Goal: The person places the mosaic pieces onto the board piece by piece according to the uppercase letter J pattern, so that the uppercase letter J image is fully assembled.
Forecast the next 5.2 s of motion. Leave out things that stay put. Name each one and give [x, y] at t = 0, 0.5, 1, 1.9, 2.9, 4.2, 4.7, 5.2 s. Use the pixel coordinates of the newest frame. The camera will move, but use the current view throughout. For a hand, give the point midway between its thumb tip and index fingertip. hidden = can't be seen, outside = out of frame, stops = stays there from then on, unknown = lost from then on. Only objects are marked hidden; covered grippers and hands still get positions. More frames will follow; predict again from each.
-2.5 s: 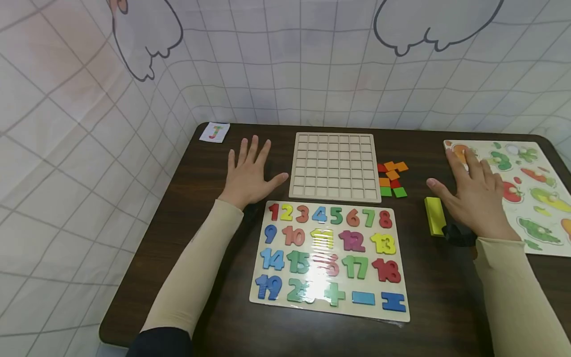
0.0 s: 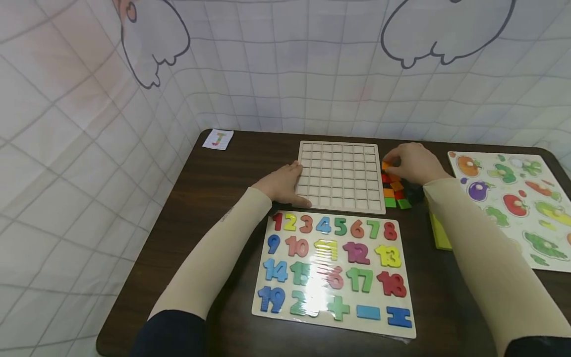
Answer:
orange square mosaic tile: [386, 167] [338, 157] [326, 155] stops
orange square mosaic tile: [393, 178] [393, 178] [393, 178] [393, 178] [397, 180] [366, 161] [350, 159] [348, 160]
right hand: [379, 167] [334, 159] [322, 157] [373, 162] [388, 179] [360, 160] [344, 161] [342, 158]

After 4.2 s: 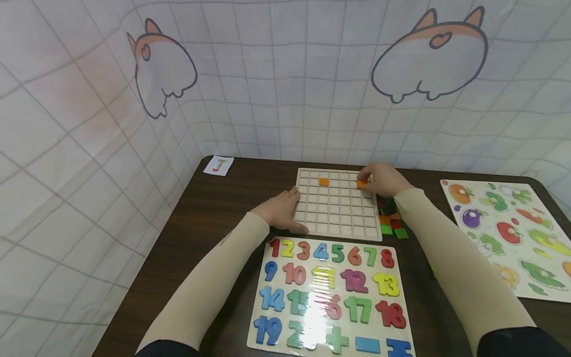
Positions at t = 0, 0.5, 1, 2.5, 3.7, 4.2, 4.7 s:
orange square mosaic tile: [361, 184] [346, 183] stops
green square mosaic tile: [386, 230] [386, 230] [386, 230] [386, 230] [382, 211] [344, 183] [334, 182]
right hand: [355, 184] [340, 184] [339, 182] [382, 217] [376, 211] [340, 185] [331, 184]

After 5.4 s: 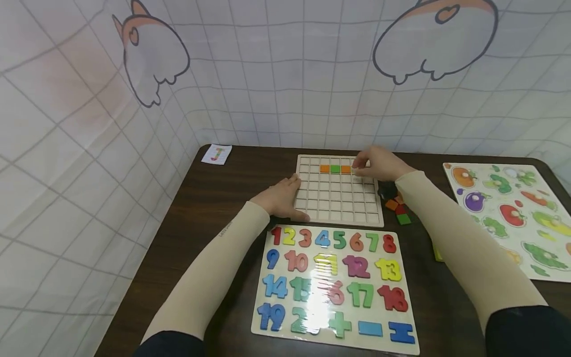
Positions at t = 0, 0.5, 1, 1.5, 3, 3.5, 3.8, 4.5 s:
orange square mosaic tile: [400, 199] [400, 199] [403, 202] [405, 202] [402, 201] [354, 179] [337, 177] [335, 176]
right hand: [351, 172] [382, 192] [395, 200] [398, 201] [395, 203] [350, 180] [334, 178] [349, 184]

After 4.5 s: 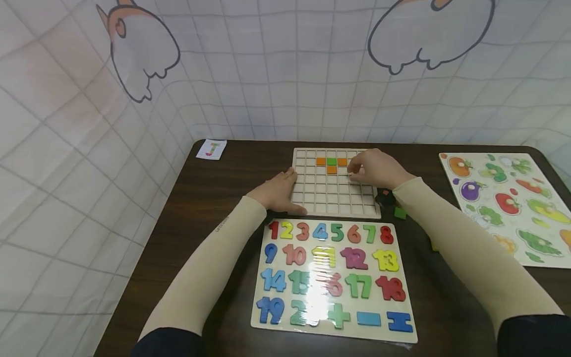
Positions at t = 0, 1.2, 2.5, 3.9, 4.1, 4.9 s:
green square mosaic tile: [400, 212] [391, 205] [332, 179] stops
orange square mosaic tile: [387, 195] [387, 195] hidden [387, 193] [380, 191] [333, 188]
right hand: [346, 177] [385, 206] [330, 180] [381, 193] [374, 191] [330, 189]

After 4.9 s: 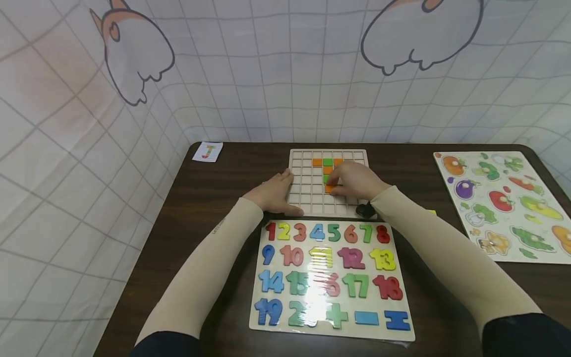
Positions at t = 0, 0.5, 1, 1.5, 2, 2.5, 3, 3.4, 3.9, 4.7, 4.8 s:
red quarter-circle mosaic tile: hidden hidden [374, 181] [375, 181] [380, 183] [386, 186] [387, 188] [383, 185] [345, 190] [328, 197] [328, 197]
right hand: [326, 190] [329, 188] [369, 180] [369, 182] [374, 183] [380, 186] [382, 189] [376, 187] [341, 194] [323, 197] [323, 197]

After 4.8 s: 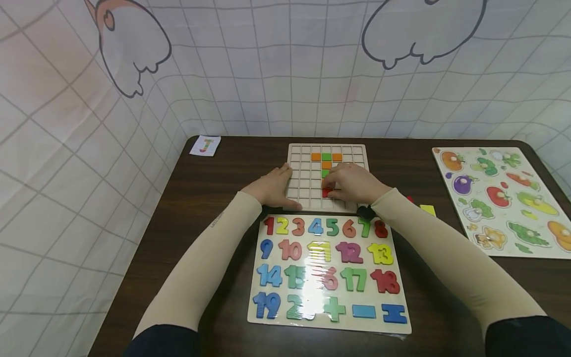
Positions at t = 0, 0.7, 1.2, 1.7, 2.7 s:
red quarter-circle mosaic tile: [410, 199] [411, 198] [412, 198] [401, 192] [316, 190]
right hand: [322, 193] [372, 192] [396, 197] [392, 194] [313, 192]

